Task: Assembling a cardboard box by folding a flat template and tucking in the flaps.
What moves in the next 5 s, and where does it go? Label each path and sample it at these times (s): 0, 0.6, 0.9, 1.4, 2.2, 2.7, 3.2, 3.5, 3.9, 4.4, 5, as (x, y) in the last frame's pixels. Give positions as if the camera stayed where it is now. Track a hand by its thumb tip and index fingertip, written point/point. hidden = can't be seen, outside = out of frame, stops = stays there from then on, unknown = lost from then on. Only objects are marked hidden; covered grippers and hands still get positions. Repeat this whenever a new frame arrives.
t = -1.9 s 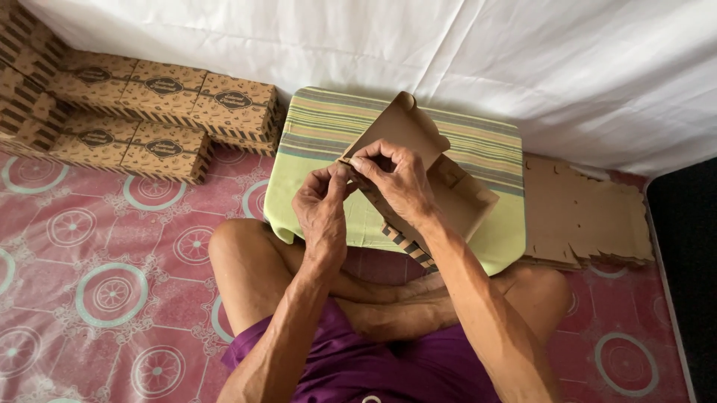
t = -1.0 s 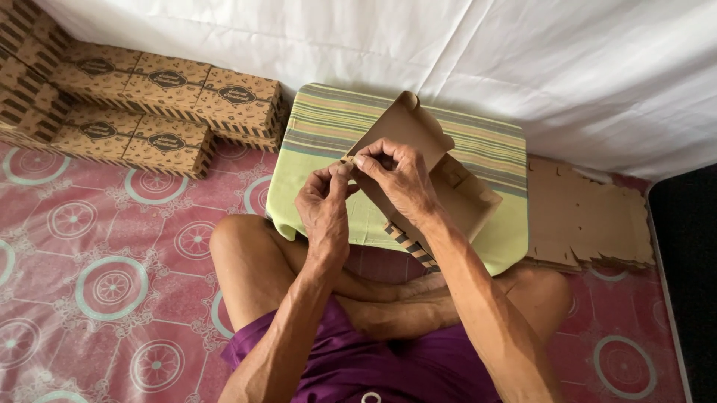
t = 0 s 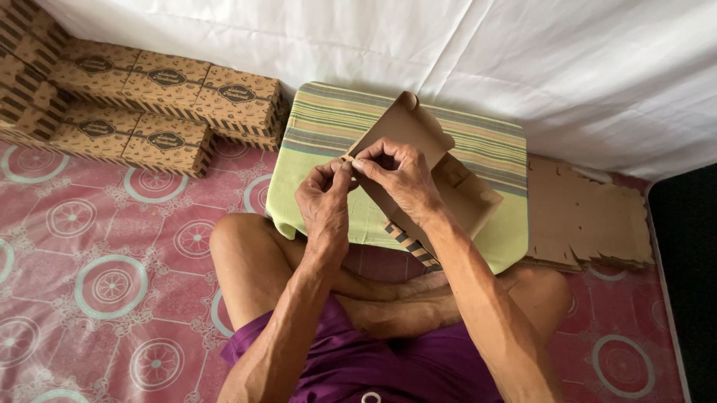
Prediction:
brown printed cardboard box: (429, 179) (428, 177) (428, 176) (428, 176) (428, 176) (432, 175) (422, 179) (419, 170) (392, 169) (392, 174) (386, 167)
left hand: (347, 162)/(348, 166) (346, 162)/(347, 169) (337, 167)/(331, 154) (347, 165)/(333, 153) (339, 163)/(344, 147) (357, 172)/(347, 156) (383, 178)/(355, 159) (378, 154)/(359, 130) (364, 116)/(367, 105) (358, 115)/(350, 94) (474, 137)/(469, 134)
right hand: (354, 162)/(354, 158) (352, 156)/(353, 161) (357, 152)/(358, 160) (354, 155)/(356, 158) (350, 158)/(358, 159) (357, 142)/(365, 148) (497, 167)/(501, 165) (492, 207)/(481, 213) (446, 200)/(445, 198) (465, 145)/(473, 143) (469, 147)/(472, 144)

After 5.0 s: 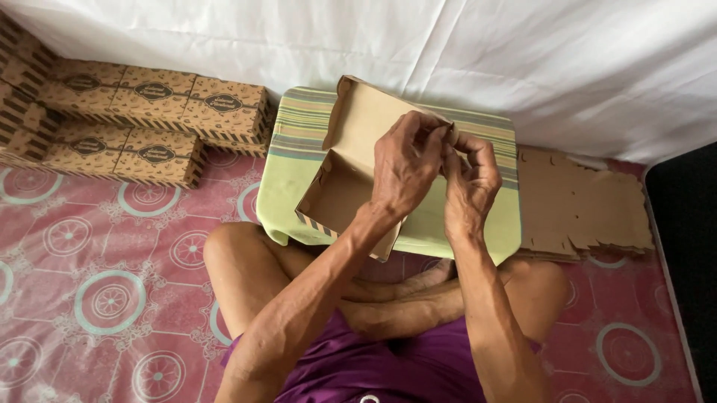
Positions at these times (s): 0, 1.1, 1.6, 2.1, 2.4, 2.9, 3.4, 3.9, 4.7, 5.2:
brown printed cardboard box: (367, 168) (366, 168) (366, 165) (365, 166) (365, 166) (365, 165) (364, 165) (384, 173) (386, 158) (385, 161)
left hand: (451, 133)/(447, 130) (434, 135)/(434, 140) (435, 140)/(433, 144) (428, 137)/(431, 142) (433, 138)/(433, 143) (427, 133)/(430, 139) (430, 134)/(420, 132) (357, 127)/(350, 123) (331, 104)/(336, 104) (327, 116)/(330, 101)
right hand: (449, 144)/(452, 140) (454, 140)/(454, 138) (450, 143)/(450, 142) (447, 142)/(447, 142) (444, 143)/(445, 143) (447, 144)/(446, 142) (441, 145)/(445, 139) (453, 132)/(452, 124) (457, 105)/(452, 98) (453, 114)/(447, 114)

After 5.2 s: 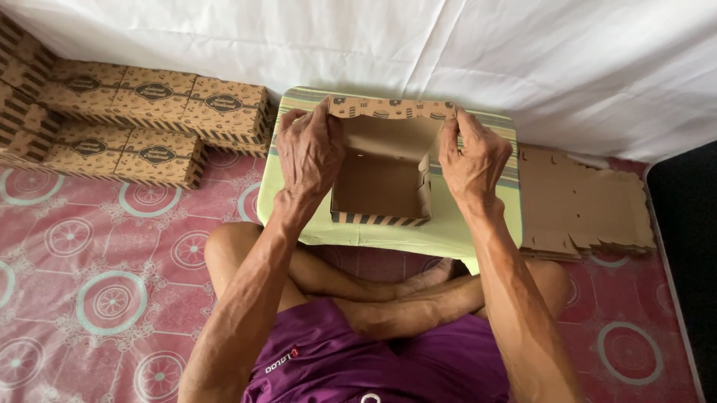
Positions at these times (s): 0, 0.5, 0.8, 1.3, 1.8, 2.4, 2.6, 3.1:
brown printed cardboard box: (387, 160) (383, 181) (382, 183) (385, 186) (384, 187) (380, 184) (385, 183) (388, 180)
left hand: (328, 114)/(331, 100) (321, 159)/(340, 120) (328, 193)/(345, 178) (332, 218)/(346, 188) (331, 218)/(345, 189) (359, 214)/(374, 206) (375, 216)/(388, 207) (340, 211)/(349, 197)
right hand: (455, 112)/(449, 112) (449, 163)/(438, 137) (444, 199)/(426, 178) (436, 225)/(424, 195) (430, 225)/(422, 203) (395, 218)/(390, 211) (392, 215)/(387, 209) (428, 212)/(423, 209)

